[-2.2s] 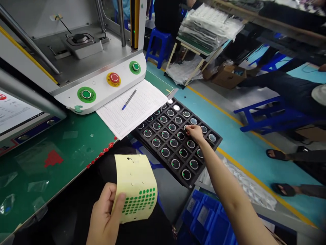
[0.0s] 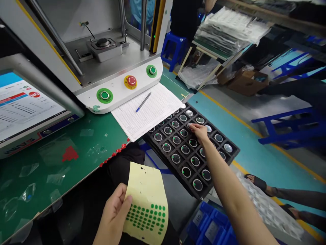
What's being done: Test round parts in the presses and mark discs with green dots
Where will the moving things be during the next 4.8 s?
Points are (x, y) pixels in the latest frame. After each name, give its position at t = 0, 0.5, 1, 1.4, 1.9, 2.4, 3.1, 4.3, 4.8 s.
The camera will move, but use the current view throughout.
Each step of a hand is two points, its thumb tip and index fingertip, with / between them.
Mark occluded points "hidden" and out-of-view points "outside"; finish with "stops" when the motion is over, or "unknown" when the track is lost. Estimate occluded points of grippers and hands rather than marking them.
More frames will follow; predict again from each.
yellow sheet of green dot stickers: (146, 203) (147, 213) (124, 242) outside outside outside outside (137, 239) (140, 214)
left hand: (135, 192)/(130, 206) (134, 197)/(132, 208) (104, 226)/(115, 203) (103, 244)/(119, 214) (102, 243)/(119, 209) (103, 244)/(122, 214) (114, 227)/outside (126, 222)/(124, 235) (128, 237)/outside
right hand: (190, 122)/(190, 123) (189, 118)/(189, 119) outside outside outside outside outside (160, 227)/(155, 239) (145, 237)/outside

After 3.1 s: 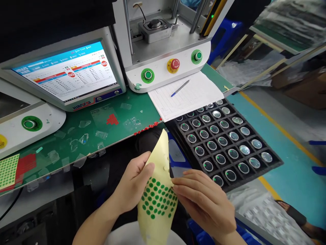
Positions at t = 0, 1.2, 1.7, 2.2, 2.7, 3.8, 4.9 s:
yellow sheet of green dot stickers: (157, 191) (173, 176) (177, 162) (173, 165) (172, 165) (183, 146) (156, 161)
left hand: (159, 160)/(153, 174) (164, 164)/(159, 174) (166, 172)/(160, 182) (167, 174)/(162, 185) (167, 173)/(161, 184) (173, 143)/(164, 152) (155, 163)/(151, 171)
right hand: (177, 188)/(173, 189) (195, 173)/(193, 175) (178, 178)/(175, 180) (180, 183)/(176, 184) (179, 182)/(175, 182) (214, 108)/(215, 110) (162, 166)/(158, 168)

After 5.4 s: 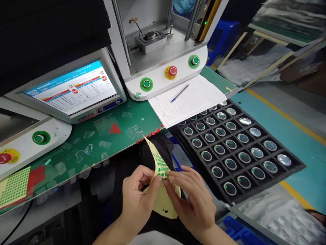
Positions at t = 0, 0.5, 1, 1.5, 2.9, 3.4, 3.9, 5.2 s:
yellow sheet of green dot stickers: (162, 178) (163, 187) (152, 202) (152, 201) (172, 167) (172, 165) (168, 179) (179, 176)
left hand: (161, 174)/(157, 184) (164, 178)/(161, 189) (167, 183)/(164, 195) (167, 182)/(164, 193) (173, 156)/(164, 166) (168, 154)/(162, 164) (160, 167)/(164, 167) (164, 160)/(158, 161)
right hand: (169, 180)/(166, 183) (173, 190)/(167, 190) (172, 197)/(166, 198) (173, 197)/(168, 198) (212, 98)/(213, 99) (218, 97)/(217, 99) (172, 172)/(168, 174) (226, 108)/(224, 114)

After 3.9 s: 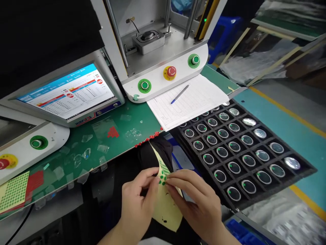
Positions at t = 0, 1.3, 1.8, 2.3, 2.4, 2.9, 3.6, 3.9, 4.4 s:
yellow sheet of green dot stickers: (165, 190) (177, 185) (186, 163) (182, 159) (181, 166) (161, 194) (169, 169) (181, 174) (176, 158)
left hand: (158, 176)/(162, 175) (161, 167)/(156, 168) (172, 154)/(169, 155) (166, 157)/(164, 156) (164, 161)/(163, 159) (158, 193)/(157, 202) (161, 176)/(159, 181) (166, 163)/(157, 160) (169, 158)/(167, 161)
right hand: (170, 181)/(165, 185) (228, 109)/(225, 115) (230, 94)/(221, 99) (242, 93)/(239, 96) (238, 109)/(236, 112) (168, 196)/(161, 199) (178, 186)/(170, 189) (227, 115)/(227, 119) (231, 105)/(231, 108)

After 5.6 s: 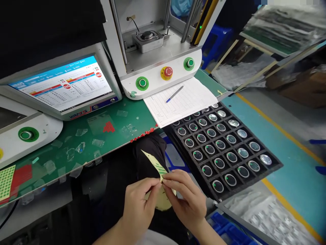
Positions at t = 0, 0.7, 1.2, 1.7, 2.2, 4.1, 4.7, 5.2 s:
yellow sheet of green dot stickers: (161, 180) (177, 171) (173, 157) (171, 158) (157, 169) (167, 163) (151, 190) (144, 201)
left hand: (158, 182)/(165, 187) (166, 174)/(171, 180) (166, 157)/(169, 161) (164, 159)/(166, 162) (154, 175)/(157, 179) (160, 161)/(156, 172) (151, 186)/(147, 197) (146, 188)/(142, 197)
right hand: (166, 183)/(163, 186) (201, 139)/(199, 144) (232, 116)/(232, 118) (231, 110)/(231, 113) (161, 178)/(158, 176) (248, 113)/(237, 118) (158, 187)/(155, 191) (151, 190)/(148, 197)

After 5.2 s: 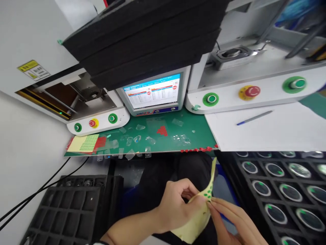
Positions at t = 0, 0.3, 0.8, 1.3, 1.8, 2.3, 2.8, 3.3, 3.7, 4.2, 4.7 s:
yellow sheet of green dot stickers: (200, 208) (204, 201) (203, 227) (197, 229) (197, 228) (208, 213) (223, 209) (238, 205) (224, 195) (201, 190) (197, 196)
left hand: (205, 197)/(197, 203) (210, 194)/(201, 202) (220, 213)/(207, 216) (222, 217)/(204, 216) (222, 216)/(208, 216) (213, 194)/(198, 200) unknown
right hand: (209, 203)/(208, 207) (216, 205)/(213, 207) (223, 224)/(219, 225) (220, 228)/(219, 231) (221, 227)/(221, 231) (270, 209)/(265, 213) outside outside (248, 208)/(246, 203) (213, 198)/(210, 198) (212, 200)/(209, 204)

